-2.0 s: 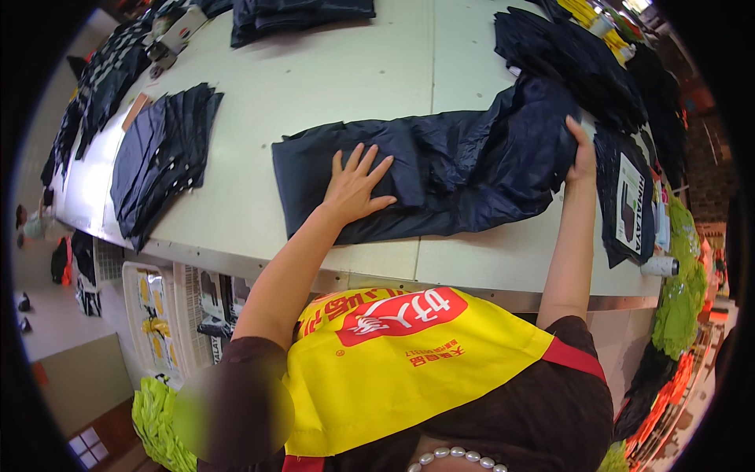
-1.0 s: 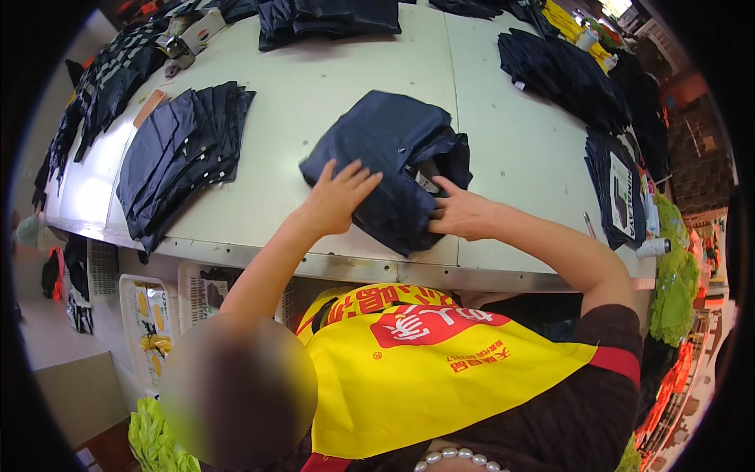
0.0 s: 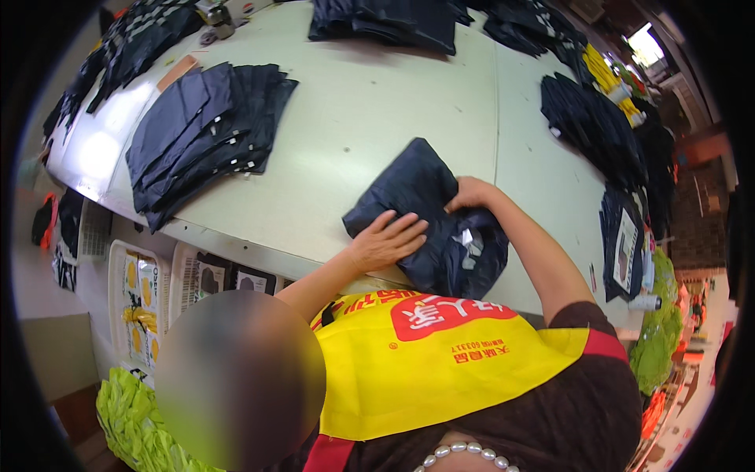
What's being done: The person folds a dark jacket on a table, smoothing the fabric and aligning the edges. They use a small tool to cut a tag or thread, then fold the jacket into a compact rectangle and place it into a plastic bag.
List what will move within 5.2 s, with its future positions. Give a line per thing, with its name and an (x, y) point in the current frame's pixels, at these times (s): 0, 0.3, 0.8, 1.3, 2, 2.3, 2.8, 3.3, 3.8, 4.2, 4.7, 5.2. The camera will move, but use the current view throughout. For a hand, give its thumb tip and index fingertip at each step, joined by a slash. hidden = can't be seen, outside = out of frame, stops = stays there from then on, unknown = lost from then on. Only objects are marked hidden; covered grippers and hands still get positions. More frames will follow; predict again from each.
dark navy jacket: (427, 222) (442, 220) (460, 226) (511, 231) (527, 248) (520, 250) (465, 263) (470, 255) (483, 255) (467, 261) (457, 229) (455, 230)
navy zip bag with printed clear front: (179, 118) (179, 118) (179, 118) (173, 116) (412, 183) (406, 181) (412, 177) (407, 142) (432, 138) (467, 169) (469, 157) (472, 168)
left hand: (404, 250)/(423, 239) (421, 251)/(423, 240) (387, 142)/(391, 134) (204, 102)/(202, 108) (425, 230)/(424, 219) (420, 220)/(420, 211) (415, 194)/(413, 190) (445, 231)/(462, 225) (419, 221)/(423, 197) (394, 258)/(411, 231) (397, 247)/(384, 246) (416, 238)/(405, 236)
right hand: (450, 214)/(454, 198) (444, 211)/(447, 189) (464, 251)/(474, 196) (508, 233)/(530, 208) (527, 249)/(537, 221) (521, 253)/(535, 212) (476, 275)/(469, 226) (455, 242)/(467, 206) (479, 216)/(463, 204) (483, 199)/(467, 182) (481, 196)/(464, 183) (483, 180)/(469, 174)

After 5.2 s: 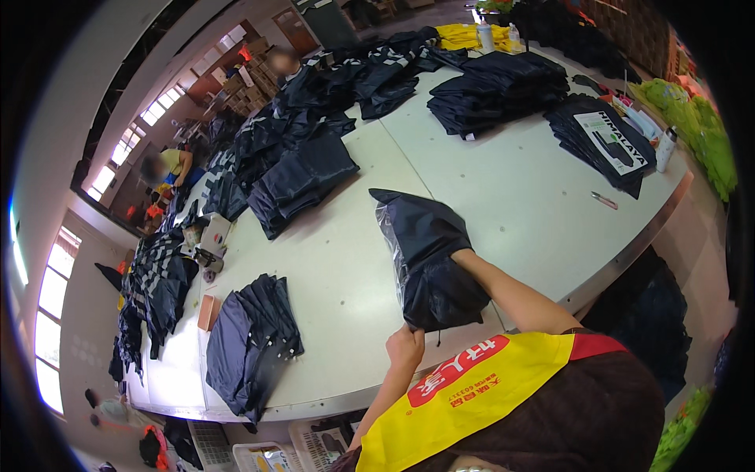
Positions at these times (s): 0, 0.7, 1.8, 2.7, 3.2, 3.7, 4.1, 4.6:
dark navy jacket: (444, 297) (446, 280) (443, 283) (450, 287) (446, 280) (444, 278) (435, 284) (439, 271)
navy zip bag with printed clear front: (422, 242) (428, 235) (414, 239) (411, 236) (400, 230) (397, 228) (391, 227) (386, 233)
left hand: (419, 327)/(415, 330) (441, 300)/(445, 311) (622, 311)/(626, 288) (422, 252)/(422, 247) (423, 228)/(415, 235) (423, 243)/(415, 249) (417, 238)/(407, 244) (415, 258)/(412, 244)
right hand: (428, 248)/(420, 251) (453, 305)/(435, 265) (463, 294)/(428, 275) (438, 259)/(438, 259) (415, 247)/(415, 243) (398, 228)/(399, 223) (389, 234)/(392, 228) (392, 245)/(392, 238)

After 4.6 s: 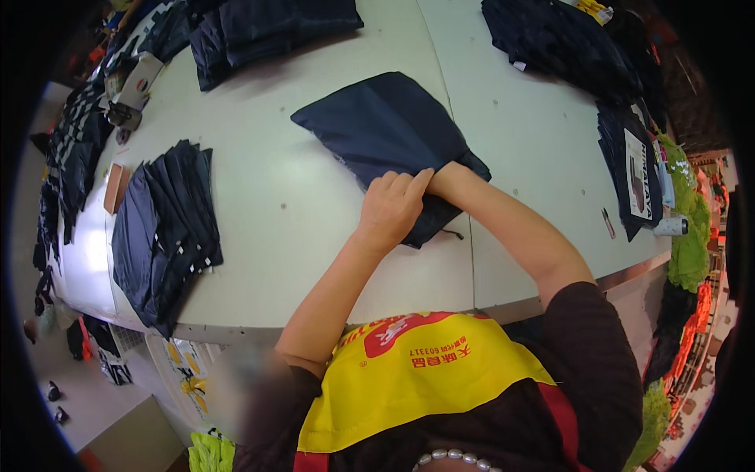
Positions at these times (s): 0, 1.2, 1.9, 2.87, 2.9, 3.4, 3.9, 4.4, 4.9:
dark navy jacket: (434, 216) (402, 242) (401, 239) (409, 231) (408, 230) (407, 210) (412, 221) (390, 213) (410, 219)
navy zip bag with printed clear front: (383, 136) (426, 180) (424, 181) (426, 172) (426, 170) (433, 157) (431, 170) (420, 171) (422, 194)
left hand: (413, 189)/(420, 172) (355, 240)/(350, 228) (385, 266)/(387, 258) (398, 247)/(397, 235) (398, 244)/(396, 232) (395, 225)/(397, 212) (398, 251)/(395, 245) (473, 250)/(467, 249) (466, 259)/(465, 252)
right hand: (384, 154)/(384, 141) (424, 245)/(407, 207) (420, 228)/(403, 196) (423, 220)/(386, 195) (423, 218)/(387, 194) (427, 203)/(393, 176) (441, 236)/(411, 229) (402, 227)/(375, 211) (471, 210)/(460, 175)

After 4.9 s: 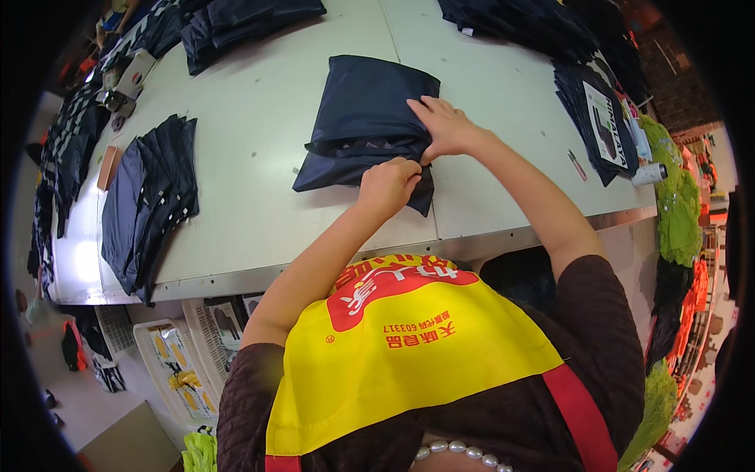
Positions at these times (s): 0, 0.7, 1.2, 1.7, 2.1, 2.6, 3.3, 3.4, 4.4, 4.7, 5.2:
navy zip bag with printed clear front: (372, 124) (366, 136) (371, 136) (370, 124) (372, 125) (367, 139) (373, 137) (371, 138) (367, 148) (368, 147) (364, 161)
left hand: (419, 179)/(418, 174) (385, 206)/(378, 196) (328, 182)/(312, 171) (349, 170)/(332, 176) (364, 170)/(361, 164) (366, 177)/(360, 177) (368, 176)/(361, 177) (367, 177)/(361, 179) (370, 182)/(362, 187) (351, 178)/(342, 172) (328, 172)/(325, 174)
right hand: (422, 139)/(407, 108) (382, 182)/(376, 182) (380, 158)/(373, 146) (356, 162)/(356, 160) (375, 166)/(375, 165) (408, 164)/(416, 132) (427, 160)/(435, 169) (425, 163)/(434, 170) (436, 167)/(440, 170) (380, 186)/(382, 185) (378, 237)/(360, 202)

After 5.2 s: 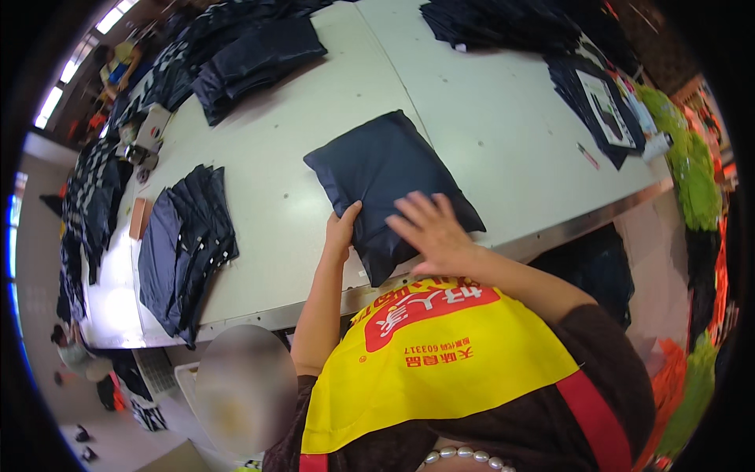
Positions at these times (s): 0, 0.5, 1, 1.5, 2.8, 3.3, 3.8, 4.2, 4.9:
navy zip bag with printed clear front: (392, 189) (400, 197) (393, 227) (355, 292) (321, 352) hidden hidden hidden hidden
dark navy hooded jacket: hidden hidden hidden hidden (585, 298) (592, 293) (613, 288) (646, 304) (526, 399)
left hand: (360, 203)/(357, 206) (429, 190)/(408, 155) (396, 230)/(371, 215) (340, 357)/(334, 357) unknown
right hand: (414, 258)/(394, 227) (473, 202)/(457, 190) (444, 211)/(434, 175) (399, 284)/(380, 241) (517, 347)/(522, 341) (589, 308)/(596, 309) (617, 314)/(614, 316) (642, 300)/(639, 293) (497, 413)/(504, 406)

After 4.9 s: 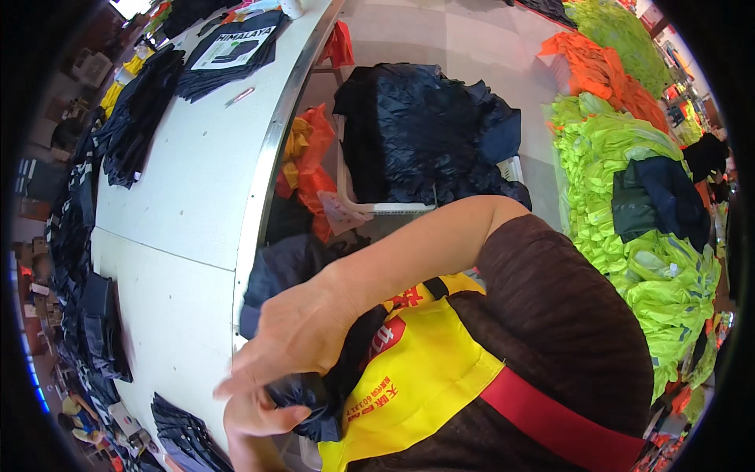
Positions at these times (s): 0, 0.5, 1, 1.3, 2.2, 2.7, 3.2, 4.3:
dark navy hooded jacket: (309, 324) (256, 358) (178, 340) (252, 435) (145, 307) (174, 276) (162, 296) (173, 285)
left hand: (279, 392)/(265, 332) (318, 397)/(306, 385) outside (300, 341)/(291, 339) (136, 461)/(136, 455) (192, 326)/(177, 331) (175, 284)/(162, 286) (181, 315)/(173, 313)
right hand: (299, 365)/(232, 377) (247, 437)/(223, 396) (204, 259)/(176, 253) (231, 365)/(216, 364) (97, 132)/(84, 112) (201, 228)/(183, 213) (119, 258)/(115, 243) (186, 215)/(186, 208)

